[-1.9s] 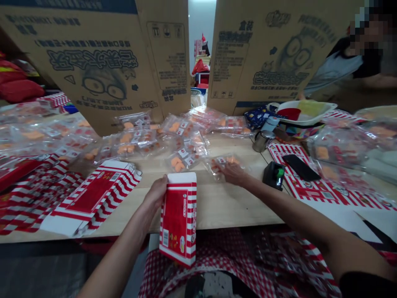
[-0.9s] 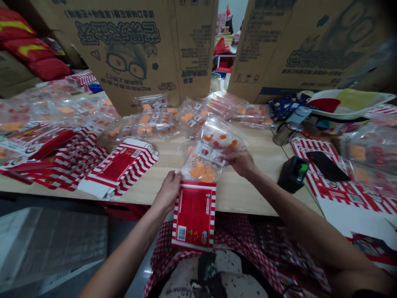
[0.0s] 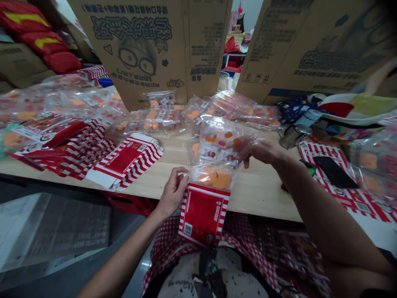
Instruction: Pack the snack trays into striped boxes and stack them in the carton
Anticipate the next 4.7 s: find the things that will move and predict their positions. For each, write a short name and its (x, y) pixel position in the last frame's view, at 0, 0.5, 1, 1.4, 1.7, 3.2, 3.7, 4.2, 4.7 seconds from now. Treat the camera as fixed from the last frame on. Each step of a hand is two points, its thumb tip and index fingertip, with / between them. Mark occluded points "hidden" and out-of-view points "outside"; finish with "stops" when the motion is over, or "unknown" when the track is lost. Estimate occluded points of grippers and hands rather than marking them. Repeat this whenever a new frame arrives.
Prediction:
clear wrapped snack tray: (218, 157) (226, 155) (212, 159) (203, 172) (198, 176) hidden hidden hidden hidden
left hand: (188, 177)/(189, 176) (204, 189)/(202, 189) (197, 177)/(193, 165) (195, 182)/(191, 167) (183, 175)/(187, 168) (194, 179)/(192, 169) (199, 187)/(199, 180) (197, 187)/(201, 183) (202, 187)/(205, 185)
right hand: (236, 157)/(240, 157) (245, 154)/(248, 160) (226, 169)/(219, 158) (215, 165)/(204, 156) (210, 184)/(202, 184) (223, 182)/(219, 173) (218, 187)/(218, 187) (223, 190)/(219, 191) (223, 189)/(222, 192)

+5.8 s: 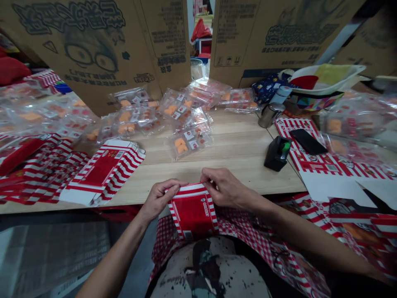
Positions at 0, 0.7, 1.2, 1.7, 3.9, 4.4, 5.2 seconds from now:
red and white striped box: (194, 212) (224, 153) (223, 158) (221, 159) hidden hidden hidden
red and white striped box: (99, 171) (99, 171) (99, 171) (99, 171) (99, 171) (86, 177) (153, 164)
left hand: (178, 188)/(186, 185) (211, 158)/(221, 150) (216, 156)/(220, 151) (215, 154)/(219, 156) unknown
right hand: (209, 186)/(208, 189) (277, 150)/(276, 147) (284, 153)/(287, 156) (274, 166)/(279, 169) (202, 182)/(196, 177) (177, 175)/(167, 177) (176, 162)/(175, 169)

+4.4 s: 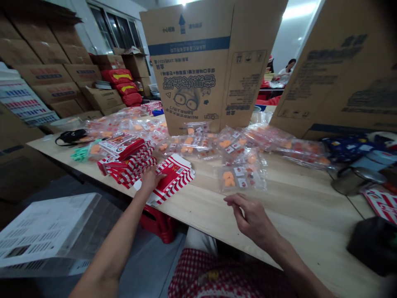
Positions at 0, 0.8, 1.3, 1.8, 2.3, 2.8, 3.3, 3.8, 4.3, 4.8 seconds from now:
red and white striped box: (166, 176) (228, 190) (244, 205) (250, 200) (253, 213) (245, 235) (244, 242) (246, 242) (242, 250) (281, 204)
left hand: (164, 172)/(157, 166) (221, 191)/(223, 175) (241, 194)/(243, 195) (252, 195)/(255, 198) (237, 197)/(237, 200) (234, 194)/(234, 198) (237, 205)/(234, 205) (240, 200)/(241, 205) (235, 223)/(236, 218) (279, 193)/(287, 187)
right hand: (236, 205)/(225, 203) (242, 193)/(239, 199) (268, 179)/(263, 181) (283, 173)/(272, 182) (276, 187)/(280, 177) (263, 205)/(264, 209) (261, 216)/(257, 214) (266, 215)/(260, 221) (265, 236)/(260, 235) (389, 240)/(388, 236)

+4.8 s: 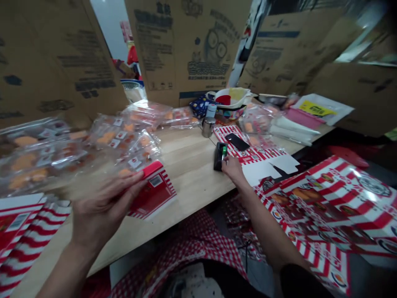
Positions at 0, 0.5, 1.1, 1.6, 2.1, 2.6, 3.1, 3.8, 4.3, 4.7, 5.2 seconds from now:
red and white striped box: (151, 192) (162, 188) (159, 192) (149, 195) (150, 191) (112, 236) (113, 248) (141, 265) (137, 268) (129, 278) (124, 229)
clear wrapped snack tray: (136, 159) (136, 159) (136, 159) (136, 159) (136, 159) (136, 159) (130, 160) (180, 181) (174, 182) (159, 195) (93, 193)
left hand: (138, 187)/(140, 177) (154, 186)/(157, 173) (151, 188)/(155, 188) (147, 197)/(149, 190) (146, 184)/(147, 182) (91, 229)/(89, 224) (106, 203)/(108, 204) (130, 207)/(134, 202) (116, 222)/(120, 213) (117, 228)/(120, 238) unknown
right hand: (219, 161)/(219, 159) (226, 164)/(229, 166) (212, 180)/(210, 180) (151, 190)/(154, 166) (155, 194)/(165, 161) (160, 180)/(142, 169) (151, 155)/(141, 150) (170, 152)/(164, 150) (156, 147)/(151, 146) (141, 169)/(126, 182) (74, 181)/(58, 175)

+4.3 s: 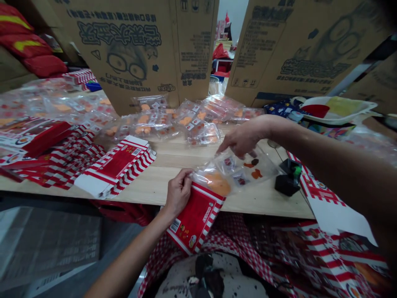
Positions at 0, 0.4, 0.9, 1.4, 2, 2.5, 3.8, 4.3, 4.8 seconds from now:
red and white striped box: (195, 217) (191, 218) (196, 185) (199, 158) (200, 152) (203, 156) (202, 163) stops
clear wrapped snack tray: (234, 171) (227, 174) (202, 148) (196, 137) hidden hidden hidden hidden hidden
left hand: (189, 177)/(192, 173) (191, 181)/(190, 189) unknown
right hand: (230, 134)/(226, 132) (217, 147)/(206, 152) (195, 135)/(187, 128) (197, 145)/(190, 134) (216, 147)/(209, 139) (221, 152)/(220, 139) (218, 151)/(210, 150) (221, 155)/(218, 156) (223, 157)/(216, 156)

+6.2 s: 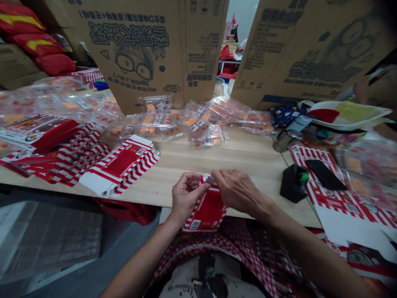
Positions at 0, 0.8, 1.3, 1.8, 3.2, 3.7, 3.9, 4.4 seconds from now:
red and white striped box: (207, 207) (206, 178) (206, 188) (204, 180) (209, 175) (206, 173) (207, 171) (212, 197)
left hand: (210, 186)/(200, 179) (192, 160)/(184, 154) (191, 177)/(189, 168) (184, 169)/(186, 164) (189, 170)/(196, 161) (195, 179)/(202, 172) (201, 166)/(205, 158) (204, 171)/(200, 167)
right hand: (221, 182)/(216, 181) (226, 162)/(219, 155) (224, 153)/(230, 168) (226, 167)/(215, 165) (222, 166)/(217, 164) (222, 172)/(210, 165) (223, 159)/(211, 157) (224, 168)/(212, 157)

